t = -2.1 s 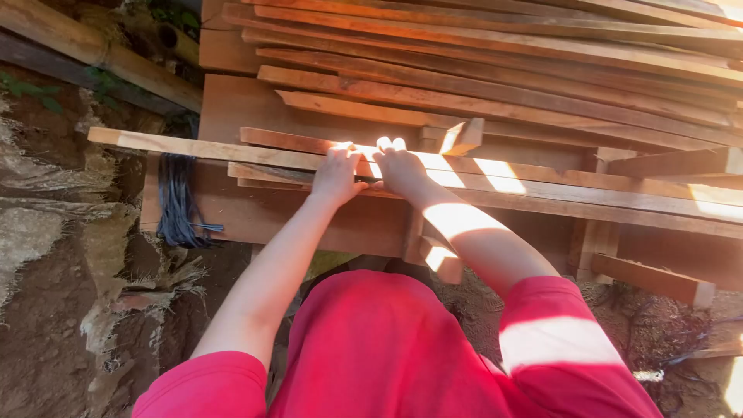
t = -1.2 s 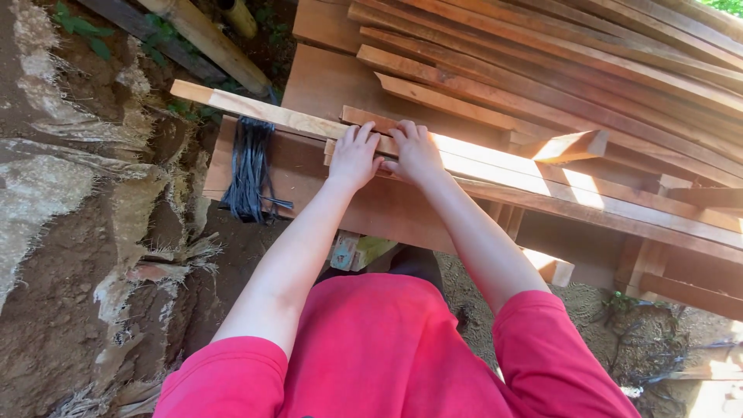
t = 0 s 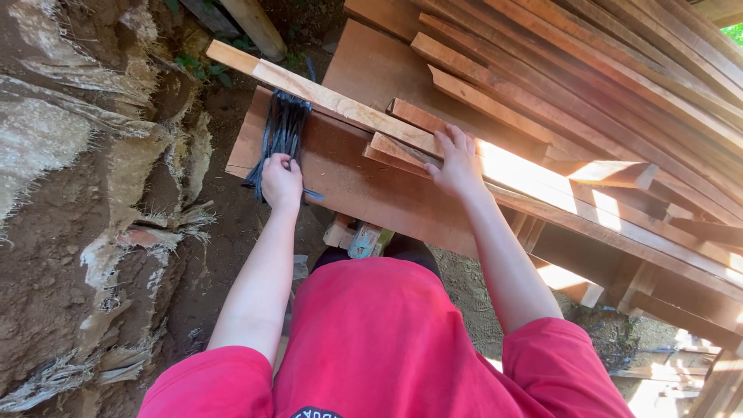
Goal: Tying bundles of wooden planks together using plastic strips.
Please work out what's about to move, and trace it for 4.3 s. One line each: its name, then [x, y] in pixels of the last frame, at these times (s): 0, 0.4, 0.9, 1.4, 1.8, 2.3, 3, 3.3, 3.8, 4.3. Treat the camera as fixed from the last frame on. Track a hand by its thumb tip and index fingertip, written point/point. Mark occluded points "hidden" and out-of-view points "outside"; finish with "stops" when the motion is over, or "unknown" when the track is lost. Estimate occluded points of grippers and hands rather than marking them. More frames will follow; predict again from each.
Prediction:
black plastic strip: hidden [312, 167] [326, 195] [327, 175] [331, 186] [498, 96] [459, 101] [465, 96] [444, 171] [429, 223]
black plastic strip: hidden hidden hidden hidden [297, 144] [329, 167] [332, 153] [349, 168] stops
left hand: [294, 164]/[290, 162] [318, 192]/[312, 189] [326, 173]/[314, 170] [329, 171]/[330, 169] [300, 147]/[310, 151] [304, 147]/[309, 149] [384, 170]/[388, 170] [409, 182]/[431, 178] [422, 186]/[428, 184] [452, 211]/[455, 203]
right hand: [426, 169]/[437, 135] [305, 166]/[312, 166] [338, 220]/[333, 219] [333, 195]/[332, 193] [351, 197]/[346, 198] [494, 111]/[486, 107] [482, 130]/[472, 127] [494, 122]/[490, 133] [475, 129]/[477, 135] [492, 149]/[493, 149]

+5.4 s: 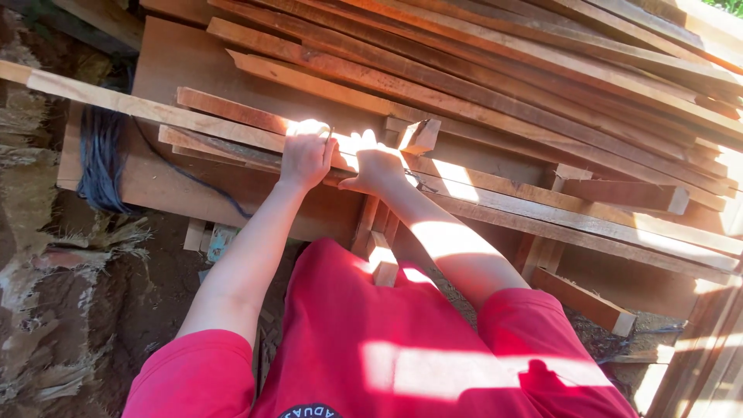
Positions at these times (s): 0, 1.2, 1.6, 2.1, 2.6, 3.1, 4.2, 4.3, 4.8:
black plastic strip: [330, 135] [347, 155] [334, 123] [335, 113] [345, 122] [333, 120] [319, 137] [317, 137] [317, 152]
left hand: [336, 136]/[322, 157] [340, 151]/[328, 167] [335, 170]/[341, 166] [317, 194]/[326, 215] [338, 137]/[335, 157] [329, 148]/[329, 172] [323, 148]/[322, 138] [324, 146]/[310, 139] [306, 153]/[280, 141]
right hand: [342, 186]/[361, 163] [363, 173]/[362, 167] [348, 163]/[349, 153] [340, 139]/[345, 133] [347, 142]/[347, 139] [336, 129]/[333, 129] [313, 147]/[329, 158] [307, 141]/[329, 160] [326, 152]/[321, 160]

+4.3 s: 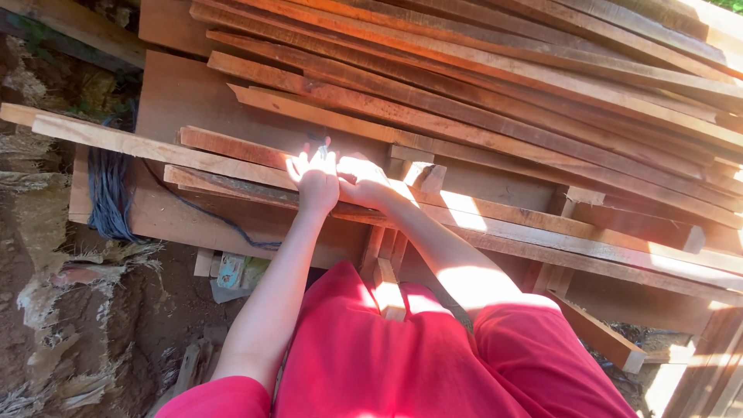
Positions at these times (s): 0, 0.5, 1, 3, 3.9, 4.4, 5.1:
black plastic strip: [324, 157] [324, 173] [322, 162] [326, 173] [318, 172] [326, 167] [330, 191]
left hand: [332, 163]/[316, 156] [313, 177]/[286, 165] [333, 179]/[322, 182] [329, 183]/[323, 188] [326, 175]/[320, 177] [318, 166]/[324, 179] [325, 185]/[331, 187]
right hand: [313, 167]/[336, 179] [333, 173]/[328, 179] [341, 168]/[333, 168] [332, 169]/[336, 154] [332, 180]/[329, 171] [332, 160]/[333, 156] [338, 155]/[340, 150]

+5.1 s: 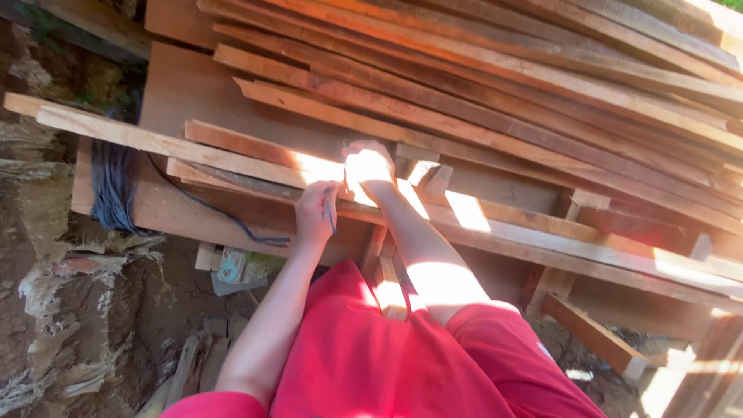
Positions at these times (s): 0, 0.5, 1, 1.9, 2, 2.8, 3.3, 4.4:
black plastic strip: [339, 192] [342, 180] [337, 157] [351, 180] [352, 173] [343, 145] [355, 181] [352, 173]
left hand: [335, 186]/[341, 188] [335, 190]/[325, 189] [335, 171]/[327, 182] [348, 183]/[348, 201] [344, 175]/[344, 190] [347, 145]/[352, 164] [353, 188]/[352, 206] [346, 188]/[348, 206]
right hand: [347, 155]/[350, 151] [349, 147]/[353, 149] [348, 142]/[351, 146] [348, 148]/[350, 154] [349, 146]/[354, 156] [349, 150]/[348, 150] [347, 142]/[348, 153] [374, 184]/[376, 179]

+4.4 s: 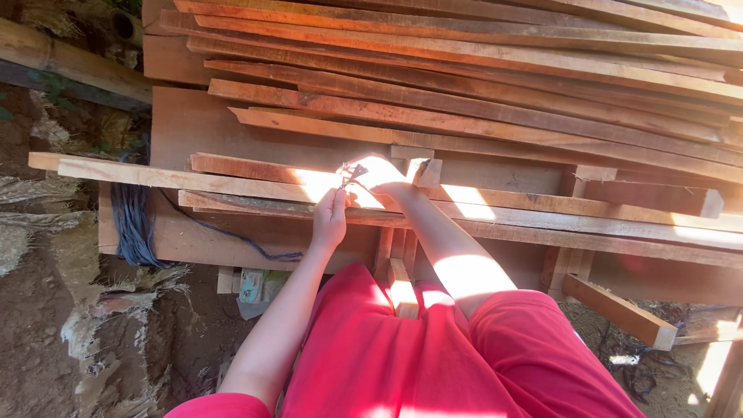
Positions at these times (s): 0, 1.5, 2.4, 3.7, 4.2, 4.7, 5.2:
black plastic strip: [349, 178] [341, 165] [341, 166] [336, 168] [342, 161] stops
left hand: [341, 192]/[347, 209] [337, 135]/[342, 144] [336, 137]/[344, 143] [319, 141]/[329, 150] [337, 131]/[343, 141] [332, 166]/[335, 163] [342, 167]/[334, 163]
right hand: [375, 186]/[377, 181] [342, 163]/[339, 154] [347, 177]/[359, 170] [340, 163]/[345, 158] [349, 169]/[348, 162] [339, 165]/[341, 168] [352, 154]/[354, 161]

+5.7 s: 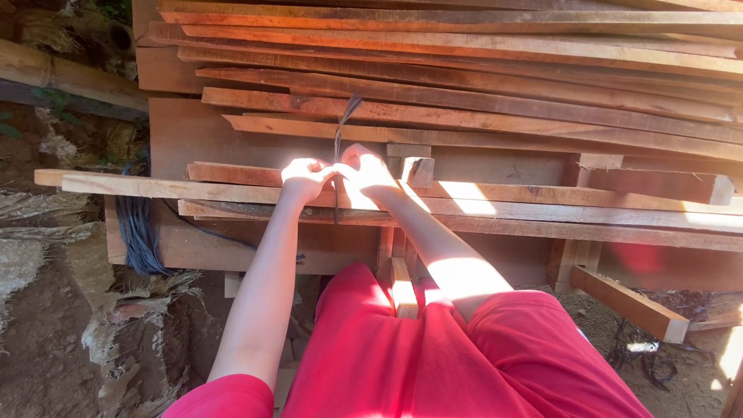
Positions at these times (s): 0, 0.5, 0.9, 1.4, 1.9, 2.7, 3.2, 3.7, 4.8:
black plastic strip: [337, 168] [335, 177] [337, 181] [336, 184] [335, 187] [336, 180] [336, 183] [332, 181] [326, 186]
left hand: [338, 171]/[327, 180] [335, 168]/[331, 175] [341, 168]/[332, 172] [340, 163]/[328, 168] [332, 155]/[328, 159] [333, 162]/[329, 158] [336, 161]/[329, 166] [334, 158]/[327, 163] [320, 193]/[317, 196]
right hand: [335, 171]/[341, 163] [339, 171]/[343, 169] [340, 176]/[348, 174] [347, 181]/[351, 176] [341, 196]/[355, 191] [360, 181]/[352, 200] [359, 195]/[357, 192] [343, 192]/[343, 197] [321, 187]/[338, 184]

